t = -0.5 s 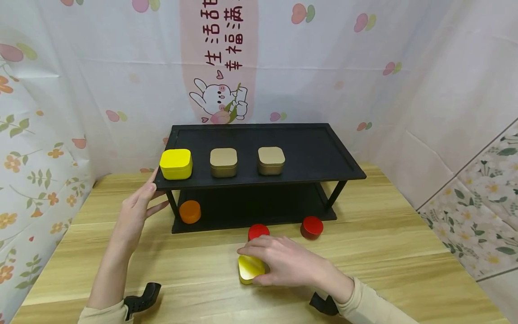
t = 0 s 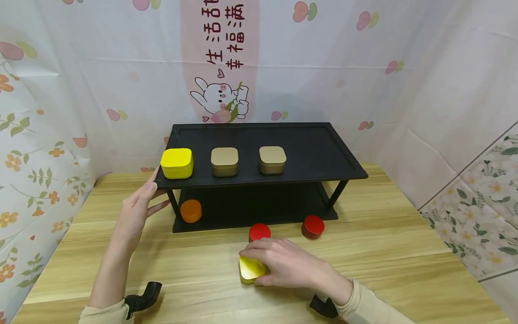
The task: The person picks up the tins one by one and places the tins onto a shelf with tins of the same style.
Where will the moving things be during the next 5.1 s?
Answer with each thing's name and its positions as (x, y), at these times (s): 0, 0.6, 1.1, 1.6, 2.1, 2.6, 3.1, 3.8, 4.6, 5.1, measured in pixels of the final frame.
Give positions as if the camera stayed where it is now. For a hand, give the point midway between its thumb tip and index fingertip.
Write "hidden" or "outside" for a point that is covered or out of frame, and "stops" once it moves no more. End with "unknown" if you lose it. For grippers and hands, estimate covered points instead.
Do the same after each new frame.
yellow square tin: (253, 268) (253, 269) (252, 264) (257, 255) (265, 243) (276, 232) (289, 219) (310, 197) (320, 177) (325, 167)
right hand: (250, 271) (250, 271) (250, 266) (254, 257) (262, 245) (274, 234) (288, 222) (311, 198) (321, 178) (326, 167)

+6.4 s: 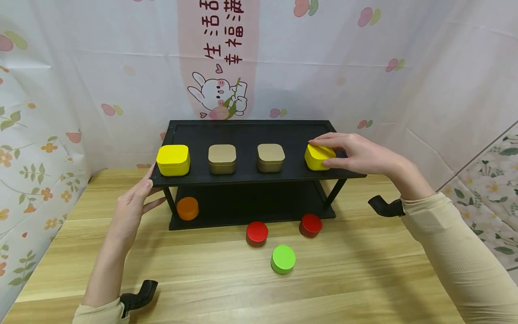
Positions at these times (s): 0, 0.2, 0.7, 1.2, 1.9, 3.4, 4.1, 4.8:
right hand: (319, 155) (319, 155) (320, 155) (320, 151) (327, 155) (302, 199) (270, 218) (253, 229)

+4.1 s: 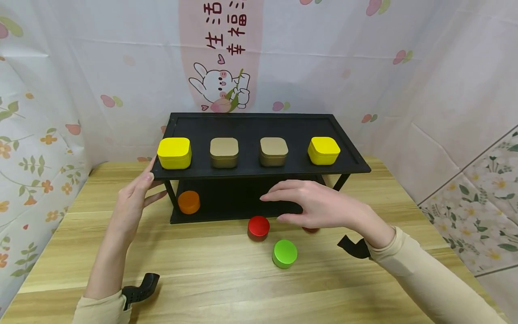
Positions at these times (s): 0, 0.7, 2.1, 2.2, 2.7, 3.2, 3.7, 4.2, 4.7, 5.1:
red round tin: (259, 229) (259, 229) (259, 229) (259, 229) (256, 229) (256, 229) (255, 228) (247, 220) (234, 211) (227, 207)
right hand: (273, 213) (255, 223) (252, 234) (252, 235) (253, 236) (255, 238) (254, 236) (244, 224) (232, 215) (224, 208)

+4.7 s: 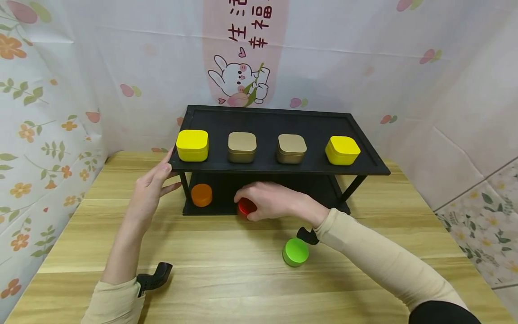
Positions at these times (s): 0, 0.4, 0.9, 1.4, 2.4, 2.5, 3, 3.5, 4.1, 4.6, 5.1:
red round tin: (248, 207) (240, 202) (235, 196) stops
right hand: (244, 210) (237, 203) (231, 198) (232, 196) (231, 196) (231, 196) (232, 194) (241, 189) (255, 195) (269, 203) (280, 215)

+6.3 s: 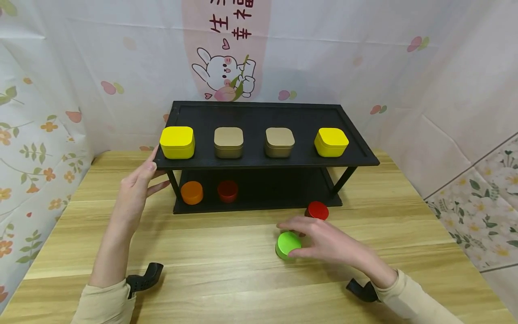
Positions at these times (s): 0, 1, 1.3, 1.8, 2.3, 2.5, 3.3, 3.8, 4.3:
green round tin: (288, 246) (288, 246) (288, 244) (287, 232) (285, 219) (284, 212) (280, 195) (276, 189) (273, 187)
right hand: (285, 244) (287, 248) (286, 246) (287, 234) (283, 218) (283, 212) (279, 195) (274, 190) (272, 187)

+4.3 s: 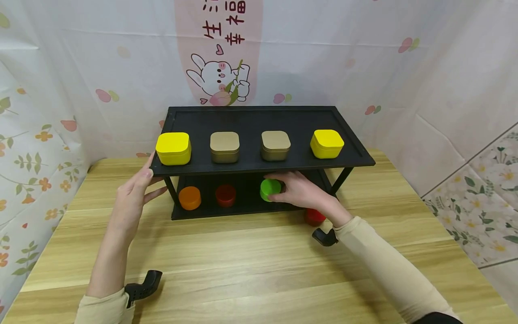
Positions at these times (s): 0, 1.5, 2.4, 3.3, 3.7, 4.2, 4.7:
right hand: (269, 190) (269, 192) (269, 191) (280, 190) (288, 192) (298, 195) (306, 202)

